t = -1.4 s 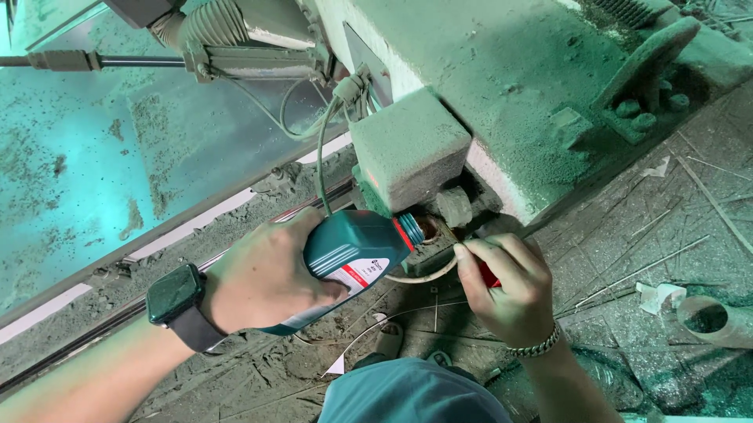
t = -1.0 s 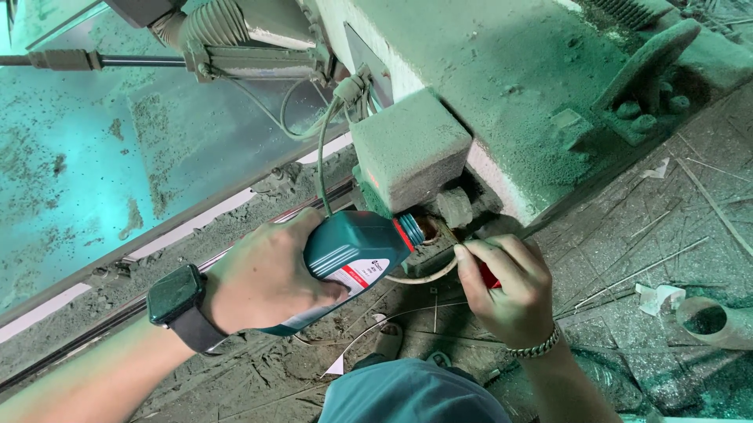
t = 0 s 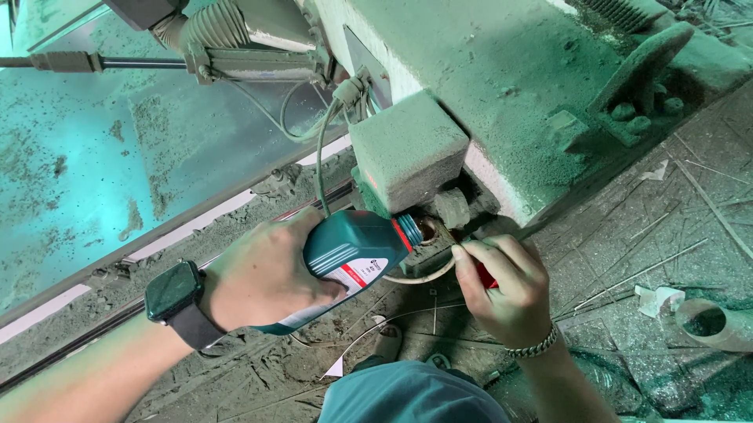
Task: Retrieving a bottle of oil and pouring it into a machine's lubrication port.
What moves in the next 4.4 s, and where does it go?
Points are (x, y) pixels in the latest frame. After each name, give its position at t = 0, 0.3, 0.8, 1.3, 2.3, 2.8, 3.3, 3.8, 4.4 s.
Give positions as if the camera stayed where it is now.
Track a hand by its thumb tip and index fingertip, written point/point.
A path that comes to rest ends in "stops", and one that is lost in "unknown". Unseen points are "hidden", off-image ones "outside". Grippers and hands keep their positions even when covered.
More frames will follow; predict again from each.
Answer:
left hand: (334, 295)/(324, 249) (337, 289)/(328, 244) (338, 289)/(329, 243) (343, 289)/(330, 240) (343, 287)/(330, 242) (347, 288)/(331, 238) (346, 288)/(333, 237) (345, 283)/(332, 233) (345, 282)/(334, 233)

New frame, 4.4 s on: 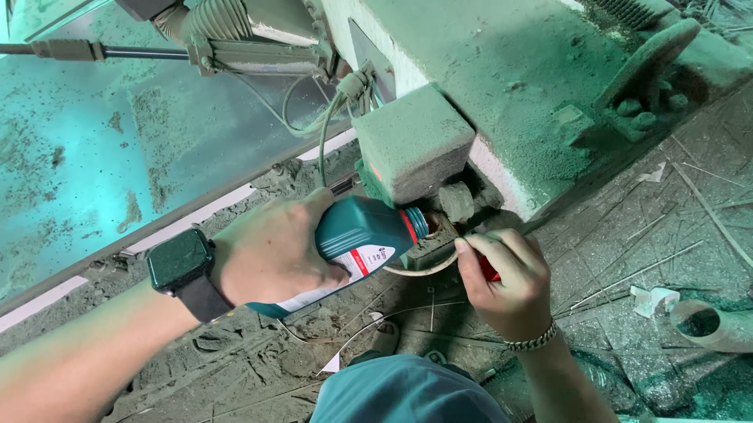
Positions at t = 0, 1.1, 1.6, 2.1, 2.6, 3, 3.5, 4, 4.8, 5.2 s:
left hand: (348, 272)/(338, 224) (351, 274)/(337, 225) (354, 273)/(335, 221) (354, 275)/(335, 223) (354, 273)/(337, 222) (360, 273)/(342, 216) (358, 266)/(341, 208) (356, 268)/(341, 205) stops

